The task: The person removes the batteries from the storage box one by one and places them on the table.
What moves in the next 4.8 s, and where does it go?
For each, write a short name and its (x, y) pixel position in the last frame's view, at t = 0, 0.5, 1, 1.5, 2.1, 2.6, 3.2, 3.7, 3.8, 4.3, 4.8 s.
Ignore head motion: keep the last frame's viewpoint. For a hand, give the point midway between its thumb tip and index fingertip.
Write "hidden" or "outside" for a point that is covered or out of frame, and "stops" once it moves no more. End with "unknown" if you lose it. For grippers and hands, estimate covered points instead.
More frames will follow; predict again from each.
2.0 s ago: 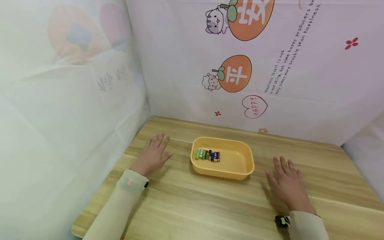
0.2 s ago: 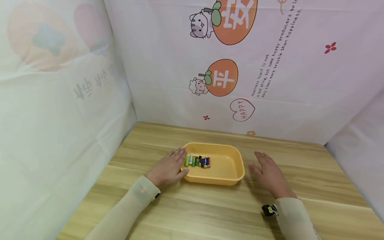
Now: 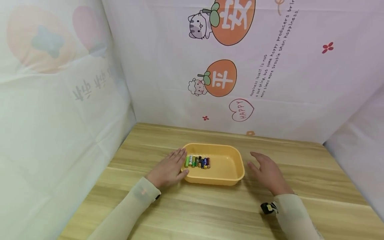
right hand: (253, 157) (240, 158) (229, 161) (223, 158) (219, 156) (215, 161) (214, 164) (214, 164) (214, 164) (215, 162) (218, 162)

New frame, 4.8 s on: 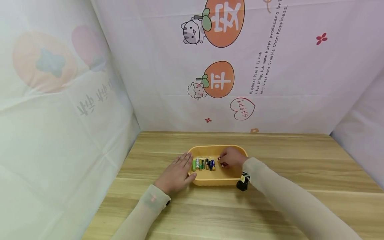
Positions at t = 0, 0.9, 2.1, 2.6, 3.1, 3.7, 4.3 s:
reddish-brown battery: (220, 162) (228, 158) (249, 154) (258, 156) (268, 153) (278, 157) (283, 157)
right hand: (223, 162) (230, 156) (250, 153) (260, 154) (269, 150) (280, 153) (286, 154)

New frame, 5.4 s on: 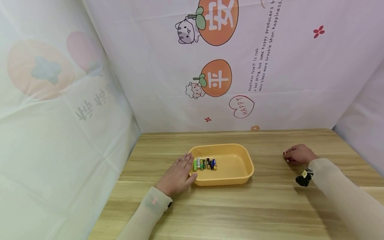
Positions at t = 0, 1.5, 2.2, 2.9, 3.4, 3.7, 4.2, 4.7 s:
reddish-brown battery: (286, 157) (275, 158) stops
right hand: (289, 156) (279, 156) (279, 150) (263, 144) (246, 146) (241, 145) (234, 148) (228, 153)

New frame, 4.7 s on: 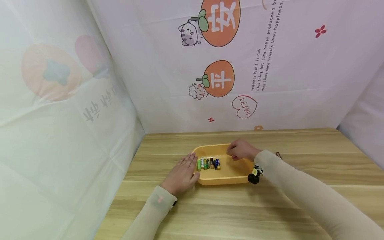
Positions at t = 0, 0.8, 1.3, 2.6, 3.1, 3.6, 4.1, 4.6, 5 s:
blue and yellow battery: (218, 164) (218, 164) (218, 164) (223, 163) (223, 162) (229, 161) (229, 160) (232, 158) (235, 155)
right hand: (231, 153) (224, 158) (223, 161) (225, 162) (223, 160) (229, 160) (230, 159) (232, 155) (235, 152)

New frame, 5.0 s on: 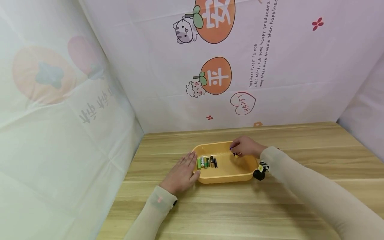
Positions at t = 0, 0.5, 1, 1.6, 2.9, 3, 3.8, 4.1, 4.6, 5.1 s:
blue and yellow battery: (234, 153) (238, 150) (244, 147) (249, 147) (266, 149) (267, 150) (277, 150) (282, 151) (285, 153) (284, 153)
right hand: (235, 150) (238, 147) (244, 145) (249, 144) (266, 145) (267, 145) (277, 145) (282, 146) (285, 148) (285, 149)

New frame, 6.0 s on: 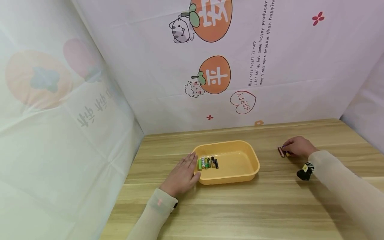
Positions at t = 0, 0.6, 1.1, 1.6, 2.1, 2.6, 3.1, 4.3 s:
right hand: (286, 148) (287, 148) (287, 147) (289, 144) (279, 141) (272, 139) (263, 140) (233, 149)

